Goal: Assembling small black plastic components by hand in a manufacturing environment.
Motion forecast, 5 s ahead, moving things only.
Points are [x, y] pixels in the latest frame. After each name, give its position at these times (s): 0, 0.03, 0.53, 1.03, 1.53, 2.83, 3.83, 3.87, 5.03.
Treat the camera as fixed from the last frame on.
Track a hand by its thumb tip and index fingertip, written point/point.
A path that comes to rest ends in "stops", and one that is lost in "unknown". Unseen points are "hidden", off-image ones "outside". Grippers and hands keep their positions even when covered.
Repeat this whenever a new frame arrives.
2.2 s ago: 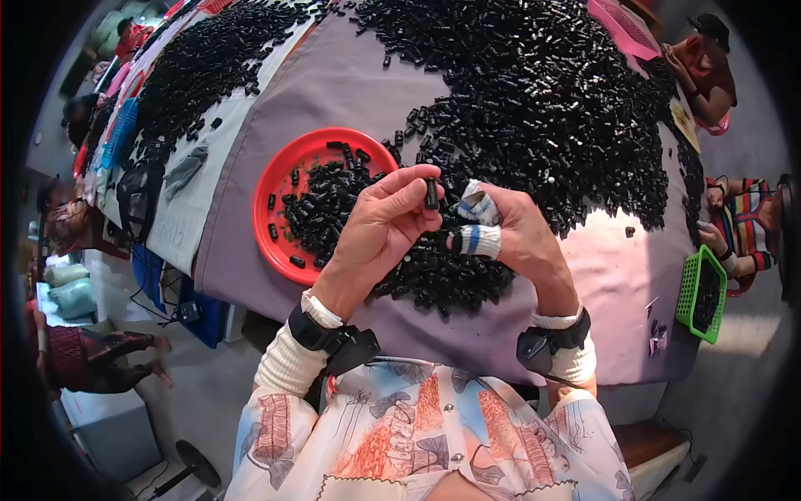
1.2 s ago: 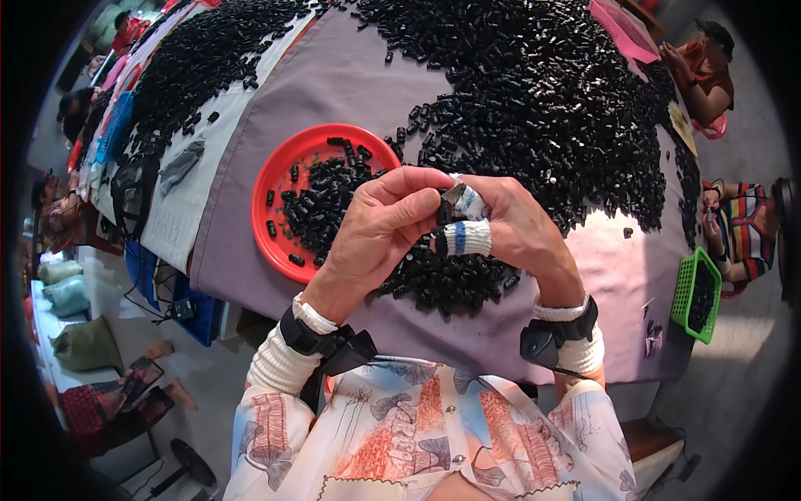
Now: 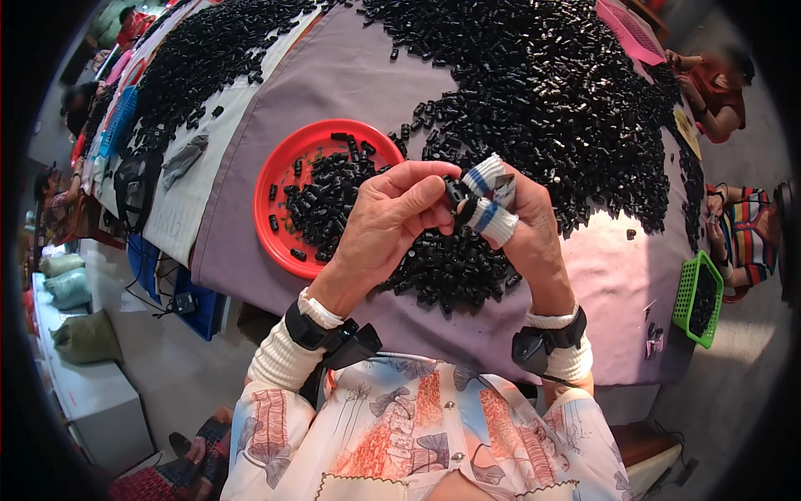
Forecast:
small metal trimming blade: [503, 188] [503, 188] [487, 194] [464, 198] [463, 202] [465, 208] [471, 201] [470, 201] [476, 193]
small black plastic cylinder: [453, 194] [453, 193] [450, 199] [453, 213] [453, 219] [454, 223] [459, 215] [459, 215] [450, 206]
left hand: [431, 177]/[453, 171] [431, 177]/[452, 171] [432, 176]/[450, 175] [440, 188]/[458, 180] [442, 192]/[459, 181] [445, 196]/[461, 187] [447, 192]/[462, 182] [447, 192]/[462, 182] [437, 191]/[454, 181]
right hand: [464, 208]/[466, 194] [464, 207]/[466, 195] [451, 222]/[459, 211] [446, 235]/[451, 211] [449, 235]/[446, 209] [449, 242]/[457, 220] [451, 235]/[454, 213] [451, 234]/[454, 213] [449, 231]/[463, 213]

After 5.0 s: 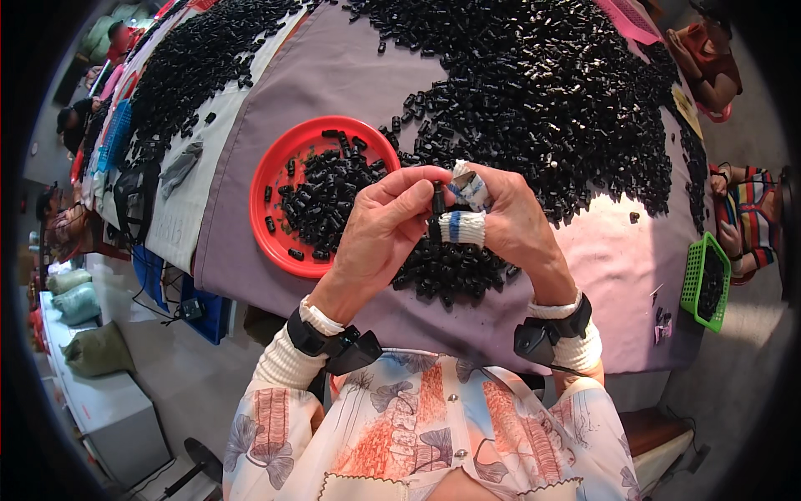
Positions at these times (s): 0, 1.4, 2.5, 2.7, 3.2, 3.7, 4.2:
small metal trimming blade: [466, 183] [525, 178] [465, 175] [467, 172] [471, 177] [467, 178] [455, 183]
small black plastic cylinder: hidden hidden [423, 190] [421, 187] [426, 187] [432, 188] [437, 199]
left hand: [424, 183]/[442, 171] [460, 228]/[461, 206] [403, 180]/[422, 158] [401, 179]/[421, 157] [412, 179]/[426, 158] [410, 177]/[428, 155] [420, 190]/[433, 165]
right hand: [439, 223]/[453, 203] [504, 201]/[514, 205] [431, 216]/[446, 195] [430, 213]/[446, 190] [438, 211]/[457, 191] [437, 212]/[447, 190] [436, 228]/[456, 202]

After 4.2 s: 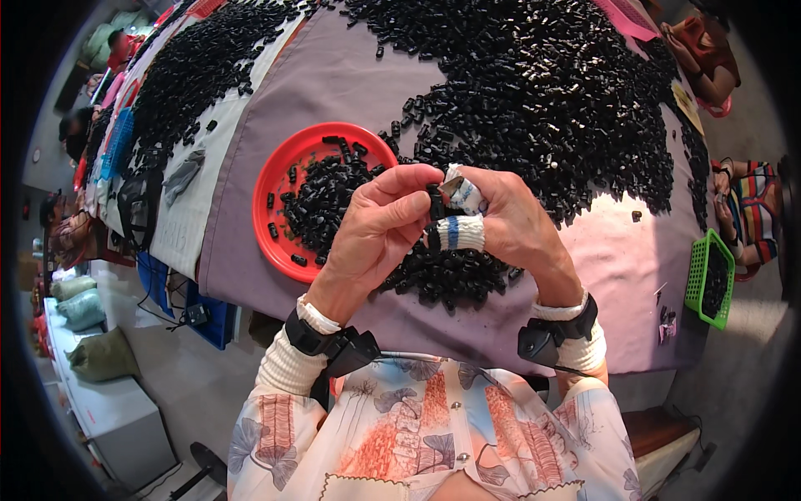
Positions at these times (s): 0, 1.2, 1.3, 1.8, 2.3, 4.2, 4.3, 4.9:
small metal trimming blade: [453, 187] [454, 198] [454, 198] [464, 190] [456, 199] [532, 164] [540, 167] [529, 182]
small black plastic cylinder: [436, 203] [445, 215] [447, 215] [448, 206] [446, 215] hidden hidden hidden
left hand: [418, 195]/[431, 170] [432, 200]/[445, 179] [434, 199]/[445, 179] [431, 194]/[447, 174] [431, 197]/[446, 178] [301, 189]/[302, 178] [336, 189]/[335, 180] [457, 199]/[459, 190]
right hand: [435, 232]/[455, 206] [440, 236]/[452, 214] [442, 235]/[452, 213] [442, 237]/[462, 215] [440, 243]/[457, 218] [498, 192]/[515, 197] [508, 191]/[523, 198] [511, 205]/[515, 207]

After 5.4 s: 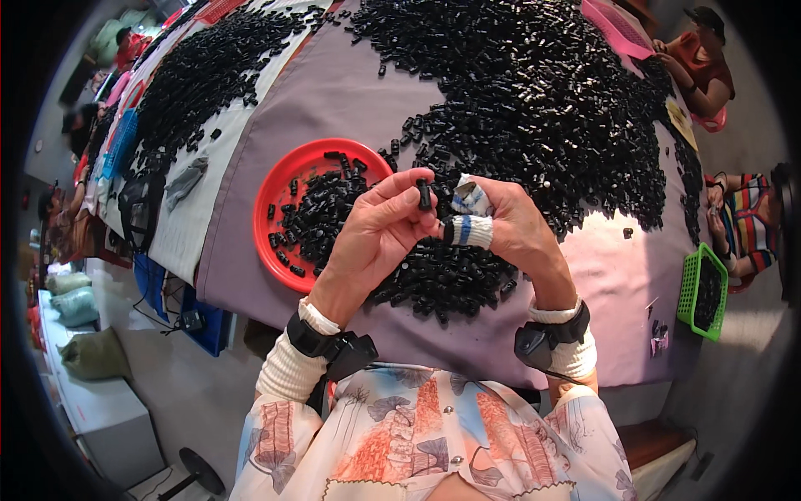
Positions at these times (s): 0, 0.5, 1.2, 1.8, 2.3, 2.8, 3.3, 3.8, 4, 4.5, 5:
small metal trimming blade: [467, 192] [445, 191] [470, 190] [474, 196] [476, 200] [475, 205] [472, 206] [457, 213] stops
small black plastic cylinder: [424, 195] [420, 206] [432, 205] [437, 208] [441, 213] [441, 210] [441, 220] [444, 229] [443, 230] [444, 236] [440, 228]
left hand: [406, 188]/[426, 170] [396, 191]/[417, 177] [410, 185]/[429, 178] [417, 194]/[439, 183] [425, 199]/[441, 187] [434, 208]/[444, 193] [426, 202]/[443, 194] [433, 209]/[447, 201] stops
right hand: [442, 226]/[456, 213] [418, 234]/[445, 216] [439, 221]/[446, 203] [443, 226]/[446, 210] [444, 227]/[445, 215] [443, 234]/[445, 219] [445, 233]/[447, 220] [438, 248]/[449, 229] [439, 249]/[442, 226] stops

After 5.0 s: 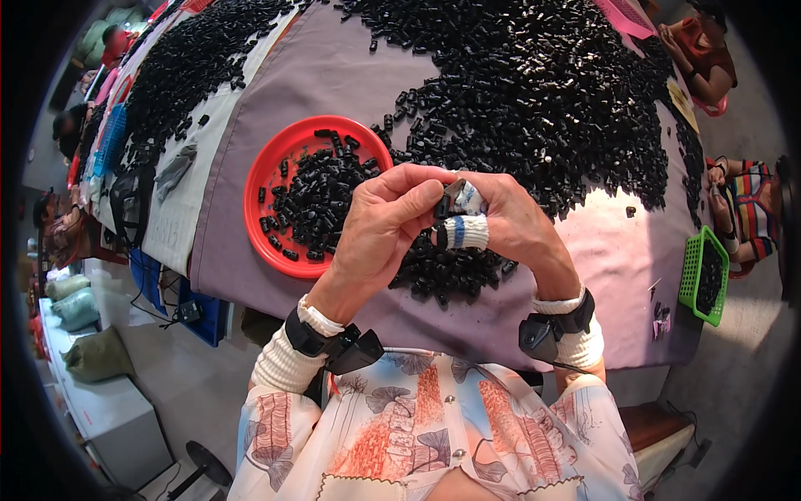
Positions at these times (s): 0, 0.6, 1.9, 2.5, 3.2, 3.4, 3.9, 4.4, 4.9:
small metal trimming blade: [457, 190] [474, 178] [512, 178] [474, 184] [460, 199] [469, 196] [486, 193] [449, 202] [446, 204]
small black plastic cylinder: [442, 205] [409, 193] hidden hidden hidden hidden hidden hidden hidden
small black plastic cylinder: hidden hidden [461, 191] [440, 197] [435, 208] [442, 211] [423, 204] [426, 217] [432, 208]
left hand: [433, 181]/[448, 175] [392, 176]/[404, 165] [451, 180]/[455, 180] [419, 180]/[434, 177] [416, 201]/[436, 184] [421, 207]/[442, 186] [401, 197]/[420, 177] [407, 206]/[425, 181] unknown
right hand: [438, 229]/[441, 204] [445, 216]/[455, 202] [485, 206]/[490, 184] [452, 201]/[448, 156] [433, 225]/[431, 173] [442, 225]/[444, 175] [447, 231]/[455, 204] [428, 248]/[449, 225] [428, 253]/[453, 226]

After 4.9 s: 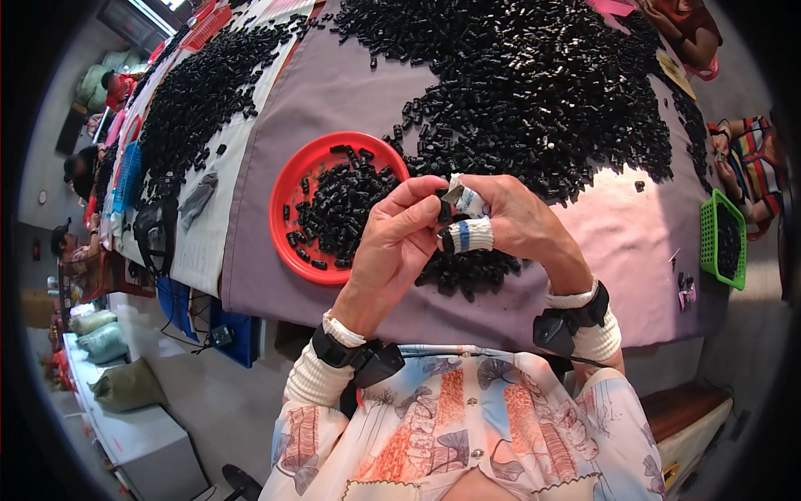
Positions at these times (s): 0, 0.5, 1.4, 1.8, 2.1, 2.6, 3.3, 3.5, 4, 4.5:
small metal trimming blade: [454, 194] [464, 180] [461, 184] [463, 187] [469, 171] [487, 178] [500, 174] [498, 176] stops
small black plastic cylinder: [442, 199] [446, 193] [454, 197] [457, 196] [449, 182] [455, 190] [471, 187] [469, 188] [458, 191] [460, 191]
right hand: [443, 240]/[465, 215] [449, 217]/[463, 202] [455, 221]/[472, 202] [452, 219]/[471, 199] [451, 210]/[463, 193] [457, 206]/[459, 166] [471, 205]/[464, 165] [466, 211]/[461, 166] [457, 216]/[455, 166] [460, 213]/[458, 164]

